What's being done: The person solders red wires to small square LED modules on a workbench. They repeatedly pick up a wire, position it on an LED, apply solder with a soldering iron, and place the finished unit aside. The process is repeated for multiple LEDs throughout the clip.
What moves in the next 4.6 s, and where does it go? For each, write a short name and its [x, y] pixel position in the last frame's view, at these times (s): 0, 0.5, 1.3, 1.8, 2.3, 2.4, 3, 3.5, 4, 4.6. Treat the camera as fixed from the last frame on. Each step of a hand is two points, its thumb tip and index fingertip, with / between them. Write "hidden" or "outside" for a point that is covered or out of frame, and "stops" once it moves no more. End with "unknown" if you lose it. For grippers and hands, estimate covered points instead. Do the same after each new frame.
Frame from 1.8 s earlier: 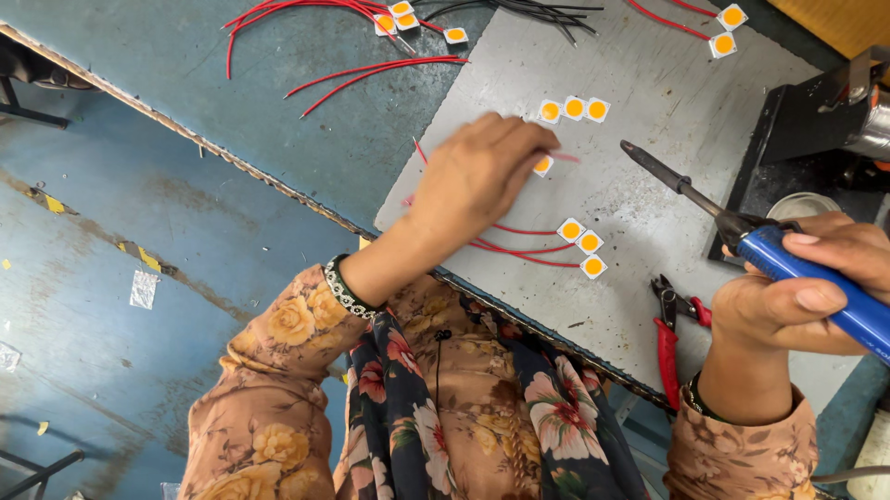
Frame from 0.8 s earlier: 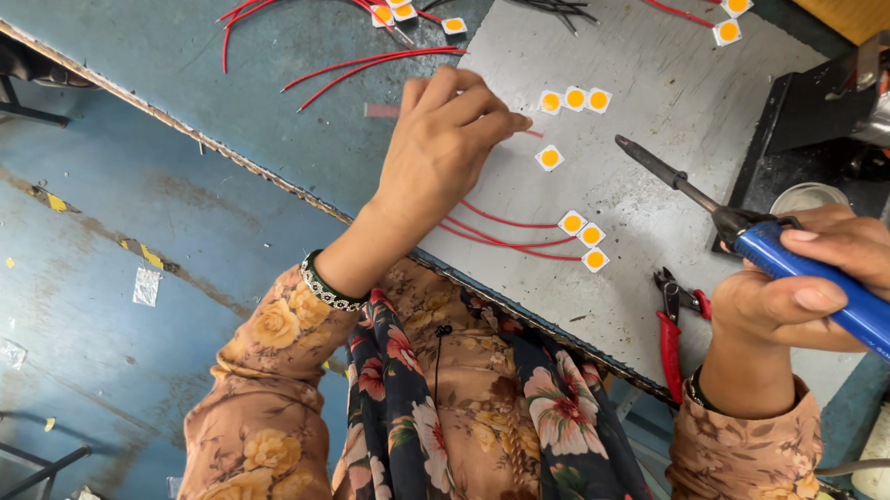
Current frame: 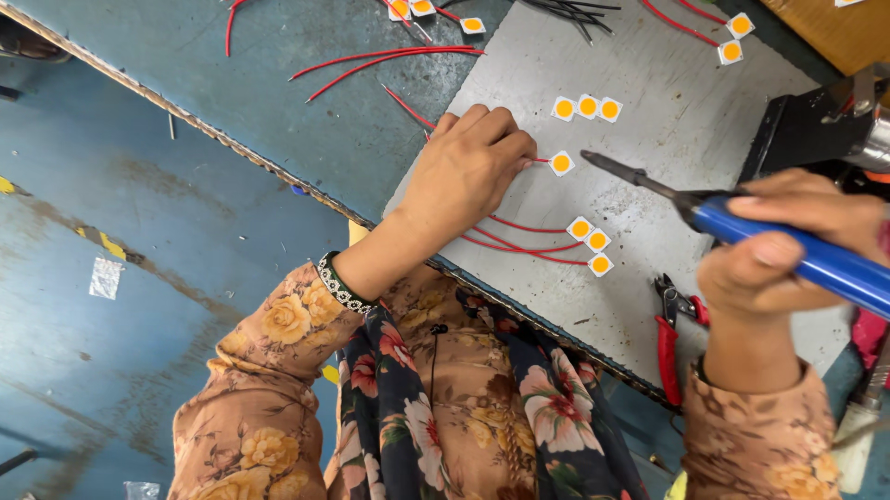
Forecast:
blue soldering iron: [737, 225] [696, 221] [688, 220] [684, 219] [677, 219] [675, 220] [675, 224] [718, 225] [811, 226] [817, 243]
red wire: [459, 142] [456, 142] [457, 147] [456, 149] [457, 148] [456, 148] [456, 148] [459, 149] [468, 153] [483, 173]
square LED module: [560, 164] [560, 164] [560, 164] [560, 164] [560, 164] [560, 164] [560, 164] [560, 164] [565, 182] [586, 212]
left hand: [527, 161]/[528, 154] [526, 161]/[525, 152] [524, 161]/[523, 156] [519, 158]/[522, 155] [520, 159]/[523, 155] [520, 160]/[522, 155] [521, 158]/[522, 153] [520, 160]/[522, 155] [531, 176]/[535, 172] [547, 123]/[549, 86]
right hand: [770, 239]/[765, 199] [684, 218]/[699, 186] [662, 218]/[681, 188] [659, 219]/[679, 185] [650, 218]/[671, 189] [646, 219]/[667, 188] [651, 225]/[671, 192] [723, 230]/[740, 197] [888, 258]/[836, 222] outside/[863, 238]

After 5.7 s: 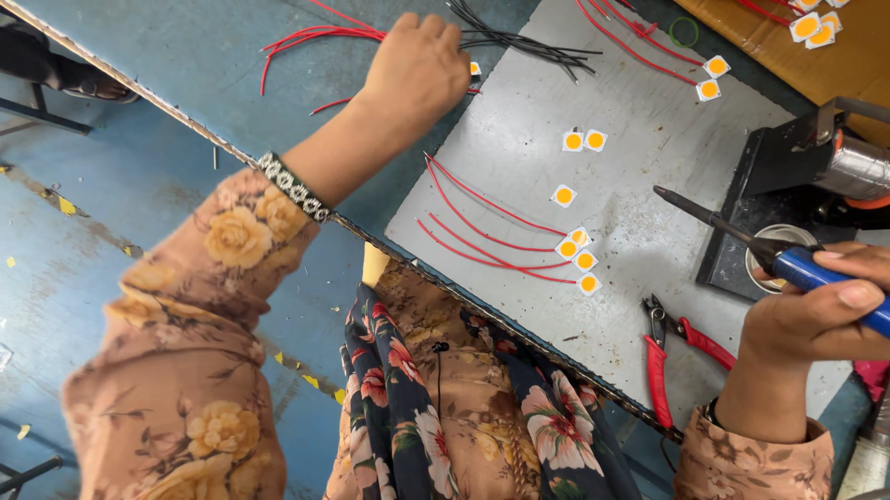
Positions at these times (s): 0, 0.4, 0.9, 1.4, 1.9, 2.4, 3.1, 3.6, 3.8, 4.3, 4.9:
blue soldering iron: [802, 268] [808, 271] [816, 275] [820, 276] [727, 240] [714, 249] [697, 257] [682, 262] [680, 264] [688, 264] [676, 263]
red wire: hidden hidden [480, 118] [495, 182] [476, 194] [477, 197] [477, 199] [473, 205] stops
left hand: [443, 76]/[441, 68] [449, 101]/[448, 65] [522, 113]/[520, 103] [535, 204]/[538, 193] [546, 210]/[543, 200] [539, 209]/[543, 201] stops
right hand: [860, 285]/[820, 267] [871, 282]/[844, 266] [884, 291]/[852, 273] outside/[845, 273] [756, 266]/[746, 236] [723, 258]/[724, 230] [687, 262]/[698, 226] [654, 259]/[672, 234] [652, 261]/[676, 237] [671, 261]/[689, 232] [654, 260]/[678, 236]

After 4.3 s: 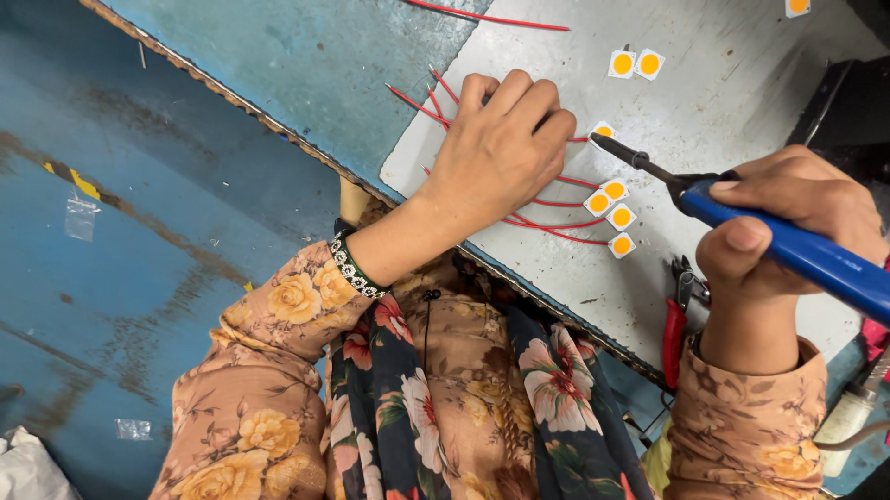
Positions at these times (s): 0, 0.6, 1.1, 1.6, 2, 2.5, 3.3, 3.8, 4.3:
blue soldering iron: [748, 224] [738, 224] [785, 216] [853, 235] [850, 251] [820, 245] [808, 245] stops
square LED module: [602, 133] [602, 133] [602, 133] [612, 158] [631, 194] stops
square LED module: [623, 64] [623, 64] [623, 64] [623, 64] [623, 64] [604, 107] [634, 148] stops
red wire: [481, 133] [480, 135] [482, 135] [499, 150] [557, 193] stops
red wire: [477, 17] [477, 17] [477, 17] [477, 17] [477, 17] [477, 17] [490, 25] [597, 127] [574, 130]
left hand: [556, 140]/[559, 130] [554, 141]/[558, 129] [558, 141]/[559, 129] [567, 163]/[566, 152] [555, 95]/[567, 72] [581, 112]/[593, 87] outside [616, 108]/[605, 86] [595, 118]/[586, 95]
right hand: [734, 222]/[751, 182] [718, 221]/[739, 186] [830, 216]/[810, 186] outside/[881, 231] outside/[876, 246] [881, 268]/[865, 233] [863, 264]/[854, 233] [856, 262]/[867, 236] [865, 262]/[863, 231]

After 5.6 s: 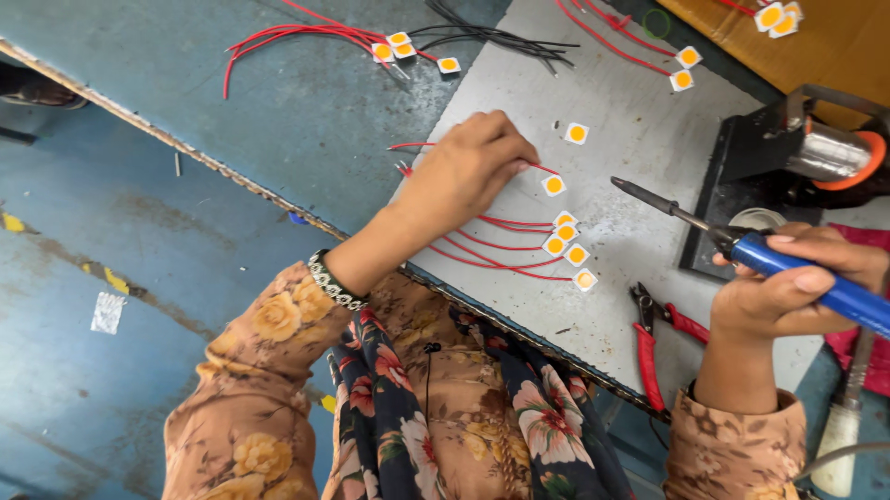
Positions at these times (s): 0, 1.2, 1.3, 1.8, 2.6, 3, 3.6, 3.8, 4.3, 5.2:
blue soldering iron: [762, 254] [686, 227] [684, 226] [684, 224] [657, 225] [647, 223] [653, 226] [648, 227] [663, 223] [885, 265]
red wire: [473, 147] [461, 165] [460, 164] [461, 163] [461, 165] [460, 165] [465, 168] [464, 173] [465, 171] [470, 167]
left hand: [524, 168]/[529, 159] [526, 187]/[528, 182] [526, 187]/[528, 182] [528, 188]/[529, 183] [522, 188]/[533, 179] [525, 190]/[535, 178] [528, 190]/[539, 178] stops
right hand: [820, 267]/[799, 240] [665, 221]/[673, 199] [664, 220]/[670, 202] [667, 222]/[674, 200] [631, 216]/[647, 206] [618, 213]/[640, 209] [624, 218]/[646, 207] [619, 217]/[639, 208] [639, 213]/[655, 207] outside/[888, 266]

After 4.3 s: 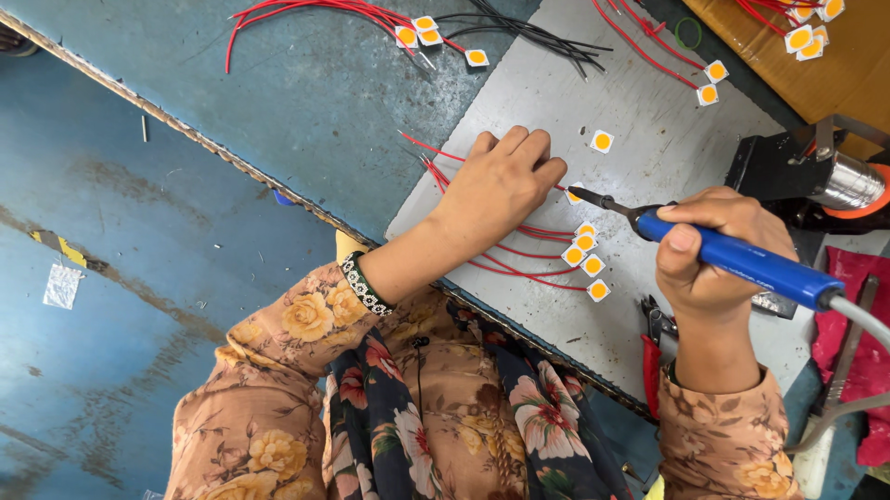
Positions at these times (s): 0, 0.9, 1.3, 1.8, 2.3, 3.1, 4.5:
blue soldering iron: [687, 236] [854, 278] [865, 291] [858, 293] [841, 289] [857, 287] outside
square LED module: [574, 193] [581, 192] [581, 189] [626, 178] stops
red wire: [481, 165] [485, 162] [487, 160] [550, 161] stops
left hand: [545, 186]/[549, 177] [543, 183]/[548, 177] [541, 184]/[547, 177] [567, 121]/[575, 102] outside outside outside
right hand: [670, 226]/[674, 217] outside/[856, 279] outside/[850, 300] outside outside/[880, 283] [889, 323]/[877, 278] outside

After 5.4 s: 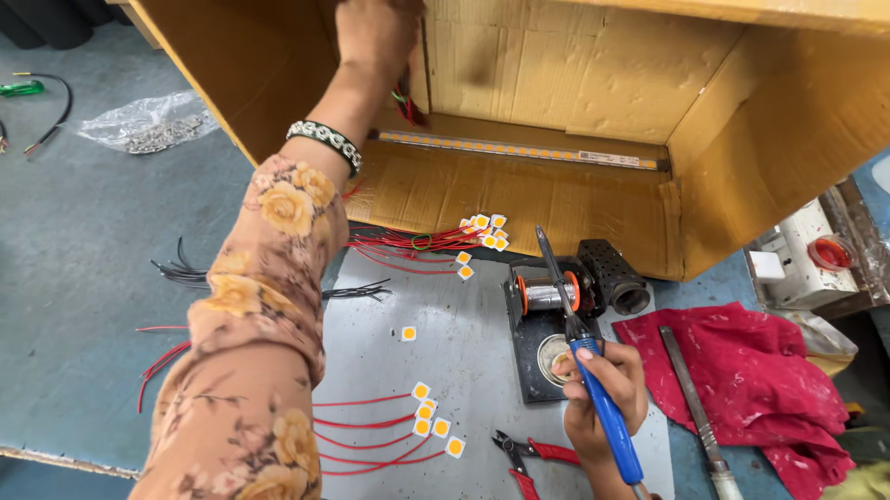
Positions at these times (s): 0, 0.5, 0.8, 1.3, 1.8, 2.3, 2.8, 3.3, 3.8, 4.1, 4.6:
blue soldering iron: [587, 358] [589, 368] [589, 368] [591, 367] [587, 378] [555, 389] [613, 414] [669, 392] [659, 395] [656, 393] [652, 393]
banded bundle of red wires: [403, 97] [444, 88] [455, 106] [476, 167] [476, 167] [476, 167] [476, 167] hidden hidden hidden hidden
red wire: [420, 56] [427, 57] [418, 107] [401, 198] [382, 299] [365, 362] [385, 314] [472, 368] [485, 359] [490, 356] [494, 354]
left hand: [413, 16]/[407, 20] [418, 32]/[415, 30] [407, 41]/[403, 46] [457, 58]/[452, 67] [382, 298]/[375, 301] [352, 351]/[345, 341] [404, 314]/[397, 308] [522, 387]/[517, 376] [535, 373]/[536, 368] [535, 375]/[538, 371] [540, 378]/[538, 377]
right hand: [565, 387]/[586, 352] [567, 401]/[590, 365] [568, 403]/[587, 364] [568, 397]/[586, 361] [571, 422]/[595, 378] [542, 423]/[563, 381] [610, 464]/[638, 403] [687, 431]/[696, 383] [670, 438]/[682, 387] [666, 435]/[678, 387] [663, 438]/[675, 386]

